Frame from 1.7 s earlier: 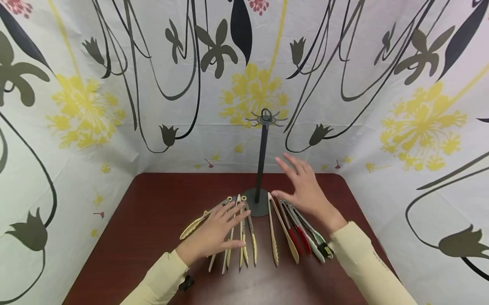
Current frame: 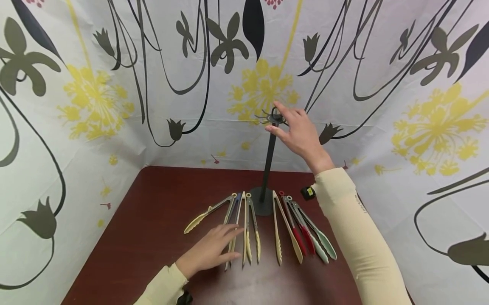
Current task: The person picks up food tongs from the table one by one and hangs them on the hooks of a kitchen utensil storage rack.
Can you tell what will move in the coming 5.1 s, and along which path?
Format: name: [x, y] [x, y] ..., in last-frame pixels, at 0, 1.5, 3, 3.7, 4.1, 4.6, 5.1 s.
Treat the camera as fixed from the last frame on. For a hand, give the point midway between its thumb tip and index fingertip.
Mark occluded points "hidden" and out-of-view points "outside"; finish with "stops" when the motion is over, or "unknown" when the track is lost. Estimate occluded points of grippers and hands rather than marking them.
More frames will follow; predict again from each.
black utensil rack with hooks: [268, 163] [270, 176] stops
steel tongs with yellow tips and ring: [216, 212] [221, 217] [217, 221] [217, 223] [220, 196] [233, 169] [245, 161]
left hand: [246, 241] [225, 209] [221, 217] [226, 212] [227, 184] [237, 161] [249, 154]
right hand: [274, 115] [276, 127] stops

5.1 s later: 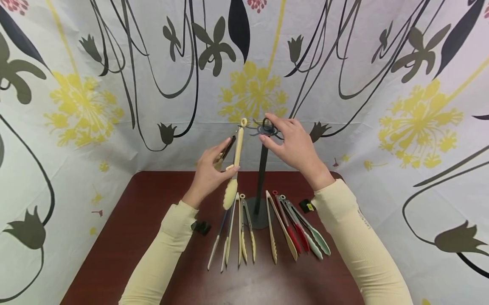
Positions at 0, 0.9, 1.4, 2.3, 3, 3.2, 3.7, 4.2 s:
steel tongs with yellow tips and ring: [233, 161] [238, 165] [243, 164] [248, 163] [248, 163] [249, 162] [250, 161] [249, 157]
left hand: [238, 154] [243, 159] [246, 159] [249, 158] [250, 157] [250, 157] [248, 157] [239, 162]

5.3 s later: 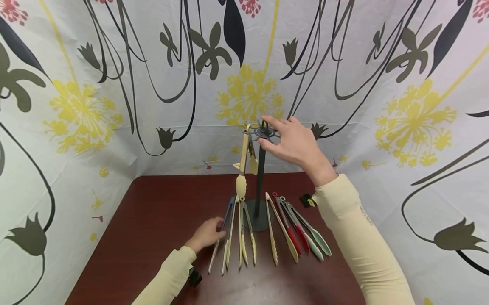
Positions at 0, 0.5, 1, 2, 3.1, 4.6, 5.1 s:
blue tongs with white tips: [225, 232] [224, 232] [221, 232] [219, 234] [215, 211] [238, 159] [241, 162]
left hand: [229, 227] [227, 230] [222, 232] [225, 218] [220, 191] [243, 150] [247, 153]

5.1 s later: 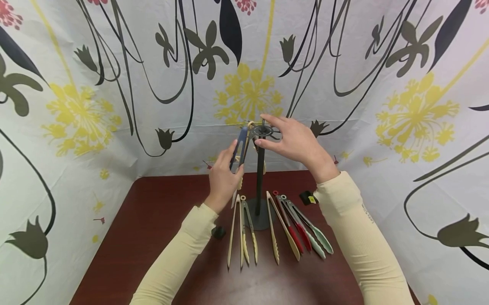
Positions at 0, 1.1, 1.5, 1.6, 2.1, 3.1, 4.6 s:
left hand: [245, 152] [249, 154] [249, 154] [249, 154] [249, 155] [249, 155] [237, 190]

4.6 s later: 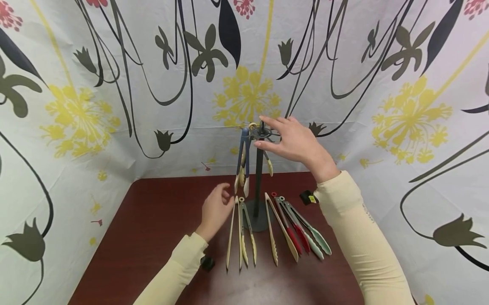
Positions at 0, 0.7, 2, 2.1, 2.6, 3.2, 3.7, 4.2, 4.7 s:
cream tongs: [235, 231] [235, 232] [228, 234] [228, 234] [229, 234] [229, 233] [227, 232] [224, 215] [222, 189]
left hand: [236, 191] [235, 230] [229, 234] [229, 234] [233, 230] [235, 230] [232, 230] [229, 211] [228, 186]

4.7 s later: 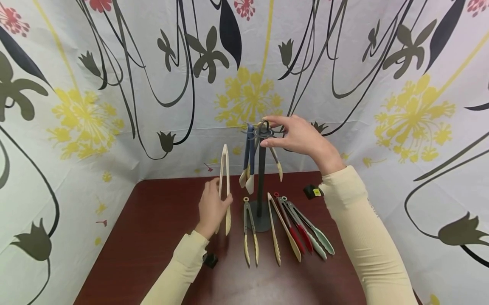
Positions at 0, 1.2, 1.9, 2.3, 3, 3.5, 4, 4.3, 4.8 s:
cream tongs: [224, 189] [237, 167] [240, 168] [242, 167] [245, 167] stops
left hand: [230, 186] [242, 169] [245, 170] [247, 169] [250, 167] [251, 166] [252, 167] stops

